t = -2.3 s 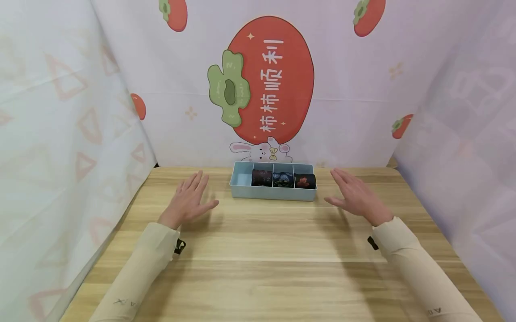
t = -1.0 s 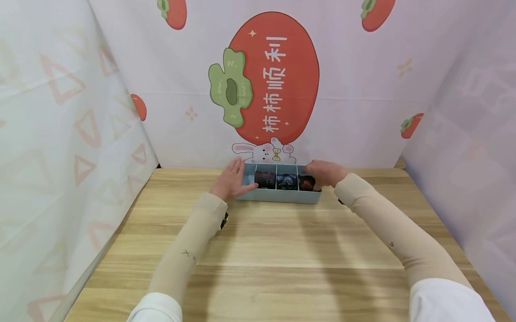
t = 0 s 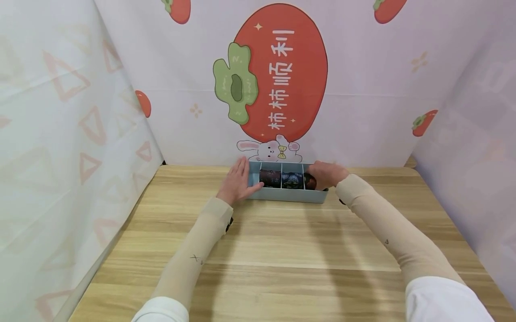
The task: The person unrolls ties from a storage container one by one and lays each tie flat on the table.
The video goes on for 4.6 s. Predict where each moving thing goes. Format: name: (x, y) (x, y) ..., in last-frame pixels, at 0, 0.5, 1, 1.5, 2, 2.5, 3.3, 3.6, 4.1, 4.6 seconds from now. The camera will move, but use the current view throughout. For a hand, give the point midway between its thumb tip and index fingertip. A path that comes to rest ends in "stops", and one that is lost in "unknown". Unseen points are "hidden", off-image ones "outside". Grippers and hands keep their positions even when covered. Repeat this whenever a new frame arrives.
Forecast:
black tie with orange flowers: (311, 182) (311, 180) (311, 179) (311, 176) (313, 174) (316, 167) (301, 180) (288, 200) (278, 220) (274, 228)
right hand: (314, 187) (314, 184) (314, 183) (315, 181) (317, 175) (322, 165) (307, 179) (297, 198) (286, 219) (282, 228)

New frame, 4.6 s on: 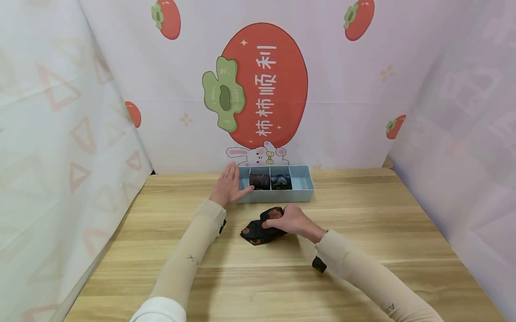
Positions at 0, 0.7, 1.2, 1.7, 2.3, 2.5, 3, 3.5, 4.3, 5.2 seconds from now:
black tie with orange flowers: (264, 227) (266, 228) (269, 229) (272, 229) (270, 232) (270, 232) (272, 230) (278, 228) (287, 226) (281, 226)
left hand: (245, 177) (241, 173) (239, 196) (259, 222) (262, 230) (262, 230) (262, 231) (262, 230) (263, 230) (259, 228)
right hand: (272, 227) (279, 227) (292, 224) (278, 212) (265, 222) (266, 224) (275, 222) (288, 217) (315, 218) (298, 215)

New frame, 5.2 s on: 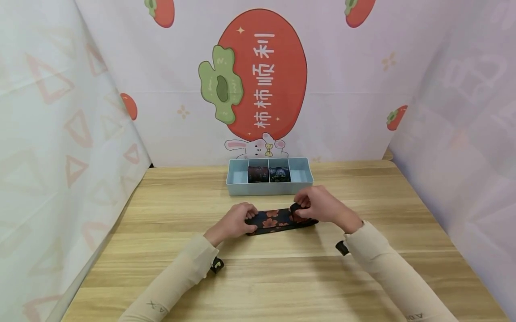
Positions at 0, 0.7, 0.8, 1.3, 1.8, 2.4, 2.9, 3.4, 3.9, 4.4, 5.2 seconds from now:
left hand: (257, 222) (249, 221) (249, 220) (249, 221) (249, 221) (249, 221) (249, 221) (250, 221) (243, 220) stops
right hand: (297, 209) (285, 211) (287, 211) (297, 209) (305, 206) (317, 205) (329, 206) (316, 205) (307, 207) (313, 207) (333, 203)

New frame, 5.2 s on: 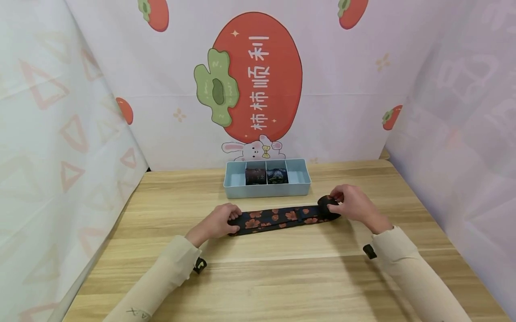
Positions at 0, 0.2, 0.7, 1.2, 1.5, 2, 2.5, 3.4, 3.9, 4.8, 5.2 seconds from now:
black tie with orange flowers: (284, 217) (285, 217) (288, 216) (284, 217) (276, 218) (269, 218) (272, 217) (278, 217) (281, 216) (268, 218) (269, 218)
left hand: (240, 222) (240, 223) (240, 222) (238, 222) (230, 222) (223, 222) (223, 222) (223, 223) (223, 223) (212, 223) (212, 223)
right hand: (330, 204) (335, 203) (346, 204) (332, 201) (321, 203) (313, 204) (322, 204) (339, 201) (349, 201) (322, 202) (324, 203)

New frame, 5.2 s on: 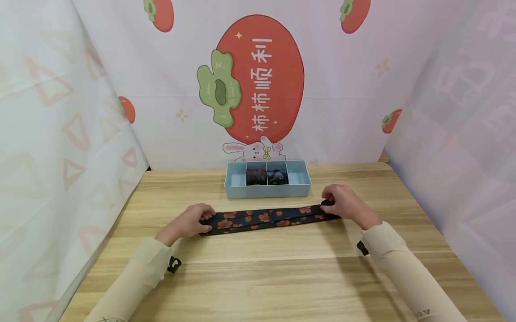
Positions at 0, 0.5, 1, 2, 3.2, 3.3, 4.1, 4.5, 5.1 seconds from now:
left hand: (212, 222) (213, 222) (212, 222) (212, 223) (207, 224) (207, 224) (199, 225) (194, 224) (191, 221)
right hand: (324, 204) (333, 203) (343, 202) (350, 199) (348, 198) (351, 197) (360, 194) (347, 196) (349, 198)

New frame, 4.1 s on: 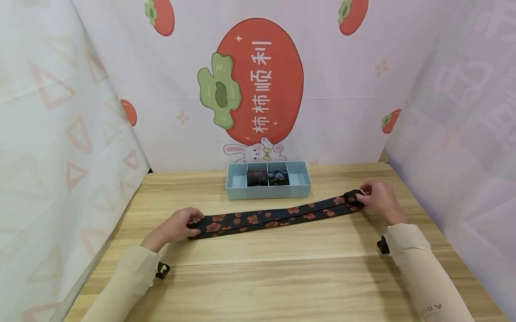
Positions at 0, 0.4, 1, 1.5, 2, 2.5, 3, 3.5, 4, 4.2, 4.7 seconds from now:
black tie with orange flowers: (276, 217) (269, 218) (268, 216) (272, 216) (273, 215) (274, 216) (280, 215) (282, 214) (281, 208) stops
left hand: (201, 226) (195, 225) (192, 222) (192, 222) (193, 221) (192, 222) (191, 221) (191, 218) (191, 212) (192, 210) (199, 197)
right hand: (360, 194) (348, 196) (349, 198) (366, 194) (360, 191) (367, 193) (384, 201) (385, 204) (382, 200) (381, 198) (360, 175)

